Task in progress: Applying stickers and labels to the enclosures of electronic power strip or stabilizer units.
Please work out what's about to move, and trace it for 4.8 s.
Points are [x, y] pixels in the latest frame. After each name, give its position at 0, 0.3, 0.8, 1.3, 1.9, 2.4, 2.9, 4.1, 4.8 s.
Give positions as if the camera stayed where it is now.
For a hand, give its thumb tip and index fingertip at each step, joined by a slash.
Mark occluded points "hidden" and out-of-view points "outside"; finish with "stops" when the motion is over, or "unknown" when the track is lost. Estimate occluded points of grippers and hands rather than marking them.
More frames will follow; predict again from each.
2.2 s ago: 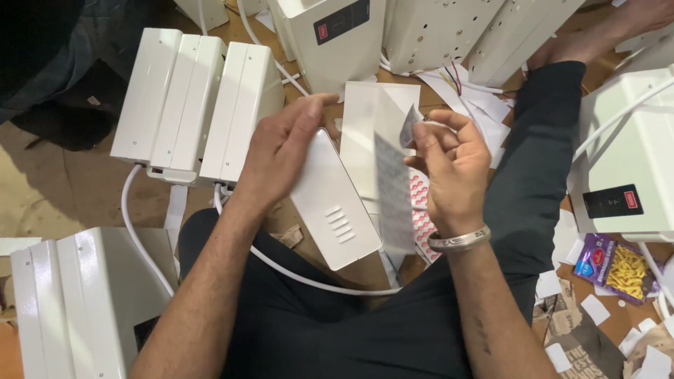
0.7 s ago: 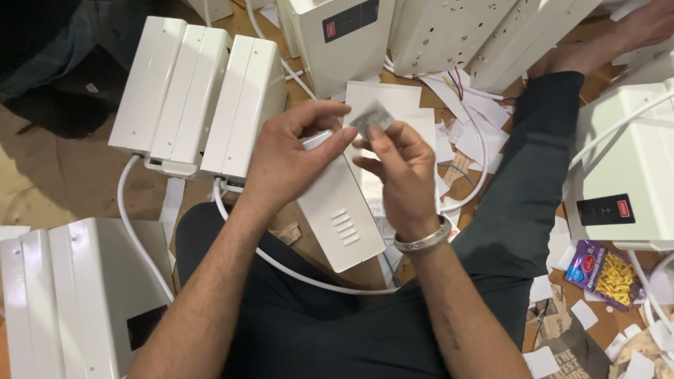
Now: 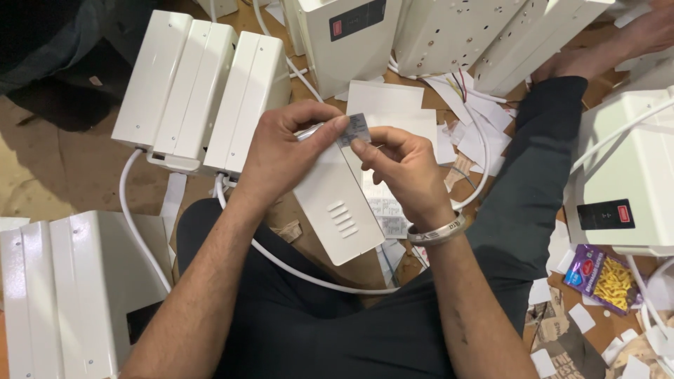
small silver label: [355, 130] [358, 128] [345, 191] [333, 189] [335, 189] [334, 188] [335, 185] [340, 187] [339, 190]
left hand: [344, 125]/[343, 122] [306, 94]/[325, 85] [273, 118]/[329, 104] [277, 127]/[332, 107] [260, 128]/[332, 104] [300, 150]/[331, 103] [298, 141]/[337, 108] [329, 180]/[352, 139] [339, 175]/[350, 139]
right hand: [357, 146]/[352, 140] [371, 137]/[367, 158] [356, 199]/[351, 213] [342, 198]/[338, 211] [347, 194]/[342, 208] stops

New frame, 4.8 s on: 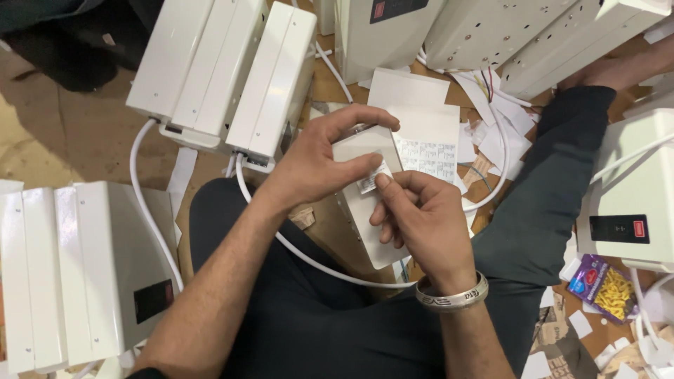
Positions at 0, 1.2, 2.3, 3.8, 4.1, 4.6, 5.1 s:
white stabilizer unit with cable: [374, 198] [366, 181] [368, 176] [367, 181] [363, 183] [367, 185] [351, 203]
small silver label: [373, 178] [366, 147] [368, 143] [366, 151] [370, 154] [366, 152] [341, 175]
left hand: [376, 162]/[392, 125] [384, 162]/[359, 99] [382, 161]/[361, 99] [361, 117]/[355, 106] [351, 151]/[360, 106] [392, 162]/[357, 114] [359, 188]/[336, 136]
right hand: [381, 178]/[373, 196] [385, 209]/[388, 221] [385, 199]/[387, 213] [385, 204]/[392, 218] [385, 207]/[393, 221] [386, 208]/[394, 223] [482, 205]/[472, 203]

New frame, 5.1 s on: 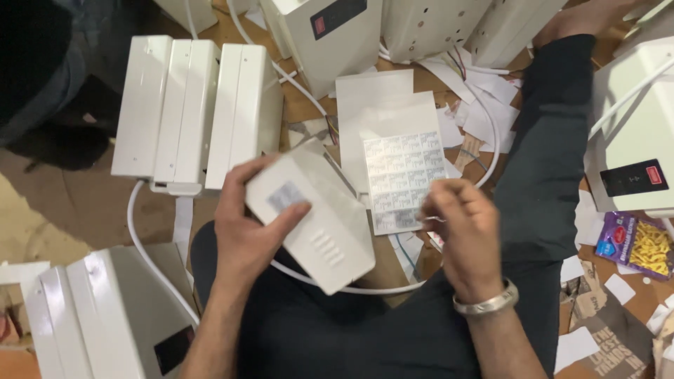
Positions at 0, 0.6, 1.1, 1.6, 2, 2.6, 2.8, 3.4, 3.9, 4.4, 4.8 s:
white stabilizer unit with cable: [313, 219] [334, 252] [400, 290] [345, 268] [423, 253] [421, 245] [407, 258] [386, 281] [388, 291] stops
sheet of silver labels: [404, 166] [404, 166] [404, 166] [404, 166] [404, 166] [404, 166] [404, 166] [404, 166] [404, 166] [433, 141] [427, 138]
sheet of round red stickers: [443, 220] [443, 220] [443, 220] [443, 220] [443, 220] [443, 220] [443, 220] [443, 220] [443, 220] [437, 201] [436, 199]
left hand: [306, 206]/[271, 162] [305, 293]/[285, 235] [363, 319]/[346, 281] [366, 319]/[311, 247] [418, 344]/[395, 266] [401, 308]/[428, 255] [393, 325]/[401, 241] [361, 358]/[376, 301] [399, 190]/[388, 173] [399, 183]/[382, 171] [397, 175]/[373, 157]
right hand: [438, 190]/[431, 190] [371, 226]/[337, 233] [407, 213]/[371, 210] [398, 206]/[367, 203] [415, 200]/[377, 201] [489, 269]/[453, 248] [494, 228]/[433, 199] [517, 267]/[466, 275] [437, 163]/[442, 161] [437, 154]/[444, 153] [427, 165]/[441, 162]

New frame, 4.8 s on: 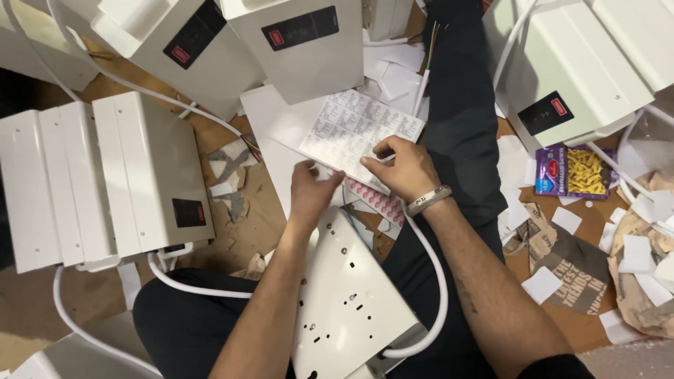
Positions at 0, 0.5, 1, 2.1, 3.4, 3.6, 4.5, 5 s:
sheet of silver labels: [353, 135] [357, 134] [372, 124] [363, 147] stops
sheet of round red stickers: [374, 197] [378, 200] [307, 161] [314, 192] [355, 201] [364, 182] [390, 153] [391, 152]
small round red sticker: hidden hidden hidden hidden [341, 140] [314, 137] [311, 246] [318, 247]
left hand: [343, 175]/[316, 163] [342, 174]/[335, 171] [269, 168]/[275, 168] [272, 160]/[266, 145] [336, 143]/[333, 137] [311, 143]/[311, 139] [307, 252]/[308, 243] [314, 252]/[316, 248]
right hand: [364, 160]/[379, 152] [366, 163]/[379, 154] [344, 161]/[352, 132] [371, 134]/[355, 137] [361, 146]/[352, 144] [374, 133]/[366, 130] [416, 115]/[412, 109] [413, 115]/[410, 109]

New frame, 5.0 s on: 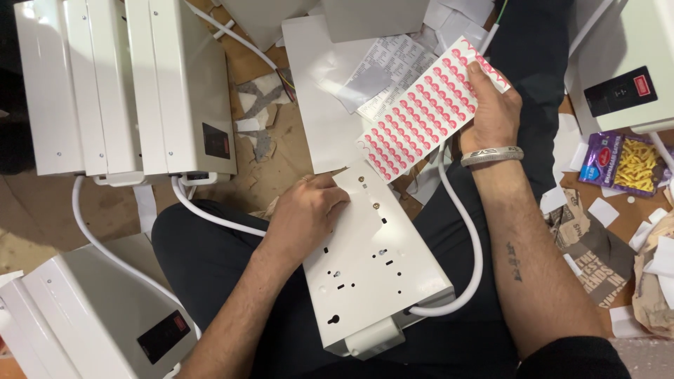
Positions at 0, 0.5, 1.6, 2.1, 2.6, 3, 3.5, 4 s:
white stabilizer unit with cable: [371, 259] [371, 259] [336, 266] [283, 271] outside outside outside outside
sheet of round red stickers: [432, 109] [436, 95] [376, 91] stops
small round red sticker: [348, 199] hidden [338, 210] [298, 226] hidden hidden hidden hidden
left hand: [342, 203]/[345, 200] [322, 222]/[343, 197] [288, 267]/[280, 241] [228, 321]/[224, 265] outside outside outside outside
right hand: [476, 66]/[472, 60] [499, 61]/[491, 53] [368, 220]/[376, 187] [352, 239]/[350, 192] [335, 301]/[316, 281] [238, 299]/[211, 265] [278, 296]/[251, 269] [247, 327]/[207, 304]

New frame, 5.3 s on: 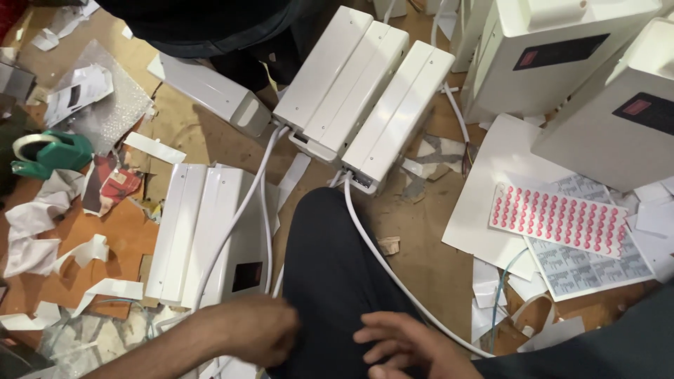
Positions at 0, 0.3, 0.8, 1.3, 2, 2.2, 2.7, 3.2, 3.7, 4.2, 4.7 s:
white stabilizer unit with cable: [621, 116] [621, 116] [621, 116] [671, 124] [543, 211] [530, 213] [514, 247] [509, 242] [507, 247] [487, 279] [459, 306]
left hand: [278, 353]/[271, 354] [362, 340]/[356, 325] [452, 352]/[448, 335] outside [530, 259]/[570, 243] [500, 284]/[534, 266] [479, 311]/[474, 271] [488, 305]/[477, 256] [475, 295]/[469, 261] [457, 252]/[448, 242] [442, 261]/[436, 240]
right hand: [375, 373]/[361, 319] [435, 348]/[427, 308] [554, 324]/[542, 292] [602, 302]/[584, 287] [660, 243]/[605, 223] [565, 238]/[551, 225] [541, 270]/[570, 257] [518, 267]/[556, 246] [518, 276]/[577, 245] [559, 311]/[539, 283] [508, 351]/[510, 329]

